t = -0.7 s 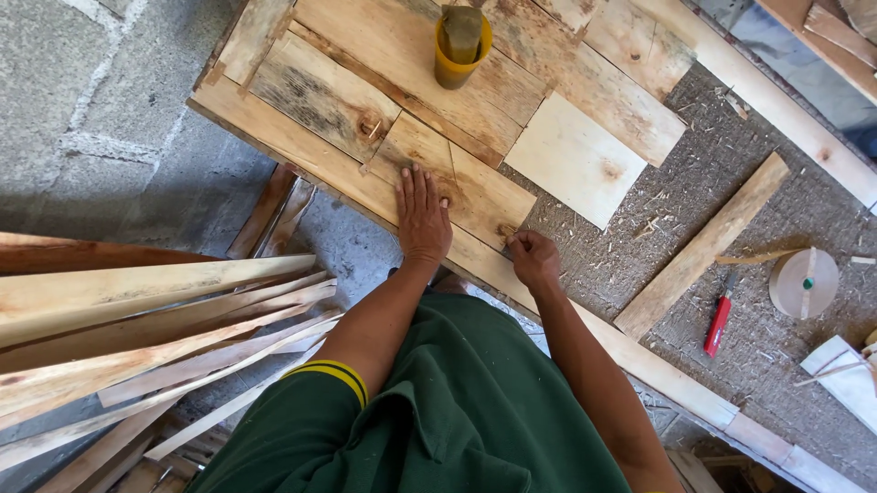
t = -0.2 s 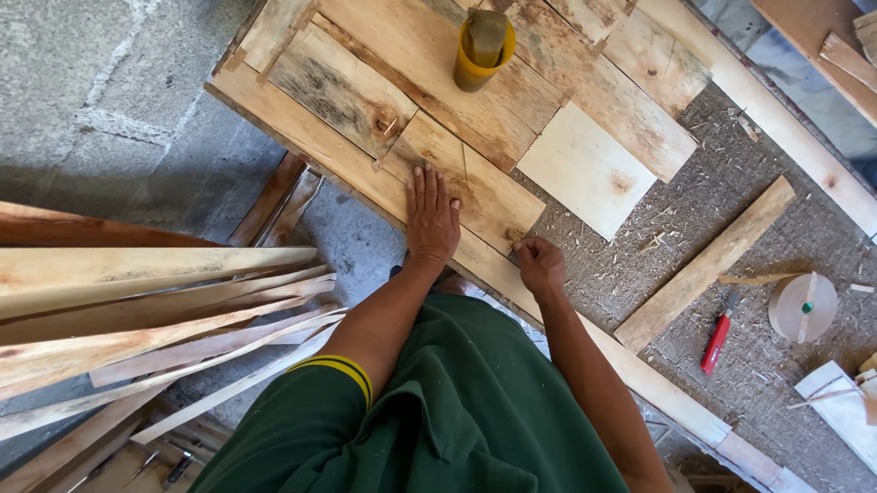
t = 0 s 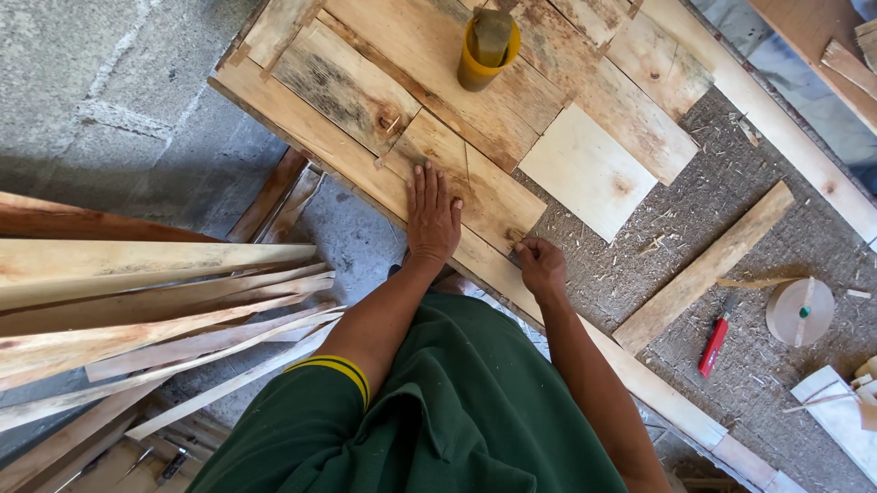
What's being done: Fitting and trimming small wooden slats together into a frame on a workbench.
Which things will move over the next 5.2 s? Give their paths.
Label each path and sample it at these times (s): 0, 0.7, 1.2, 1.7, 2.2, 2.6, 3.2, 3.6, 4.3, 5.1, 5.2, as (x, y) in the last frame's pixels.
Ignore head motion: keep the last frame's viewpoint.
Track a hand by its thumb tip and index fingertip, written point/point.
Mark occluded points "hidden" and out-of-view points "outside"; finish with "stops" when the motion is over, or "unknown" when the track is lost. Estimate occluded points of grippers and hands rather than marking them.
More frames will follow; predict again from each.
long narrow wooden slat: (704, 268) (704, 268) (746, 252) (745, 247) (827, 322) (816, 329) (798, 335) (779, 324) stops
left hand: (458, 199)/(438, 169) (500, 236)/(494, 190) (481, 278)/(480, 232) (493, 289)/(483, 244) (584, 326)/(577, 291) (631, 309)/(635, 273) (621, 287)/(648, 257) (626, 285)/(648, 260) (623, 280)/(645, 260) (635, 276)/(660, 256) (635, 277)/(660, 255)
right hand: (518, 245)/(519, 247) (566, 251)/(574, 245) (646, 300)/(703, 318) (674, 317)/(713, 328) (762, 382)/(796, 401) (762, 370)/(804, 391) (779, 338)/(829, 350) (771, 293)/(784, 285) outside outside outside

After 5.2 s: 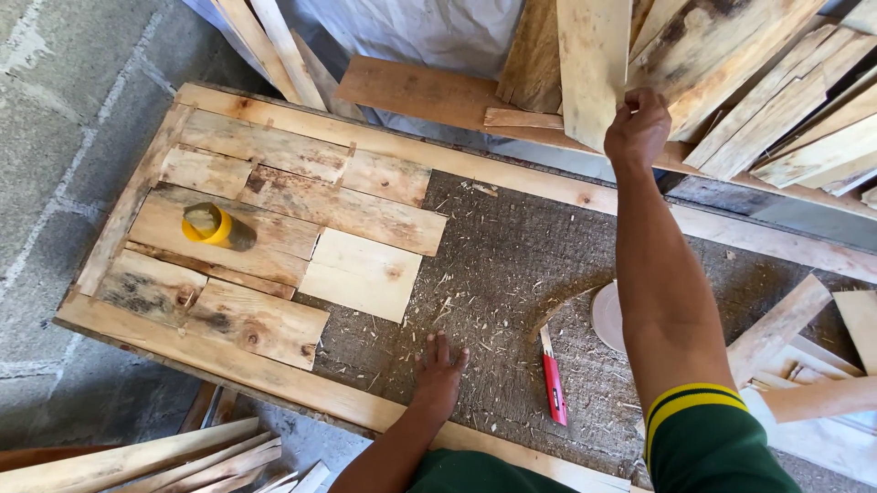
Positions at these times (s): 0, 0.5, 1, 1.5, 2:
wide pale wooden slat: (593, 58) (520, 241) (596, 407) (477, 442) (421, 388)
left hand: (447, 380)/(467, 349) (446, 375)/(464, 349) (456, 395)/(454, 390) (446, 373)/(454, 368) (431, 385)/(432, 383)
right hand: (624, 107)/(628, 102) (563, 242)/(565, 241) (565, 351)/(568, 348) (527, 389)/(512, 370) (546, 419)/(571, 403)

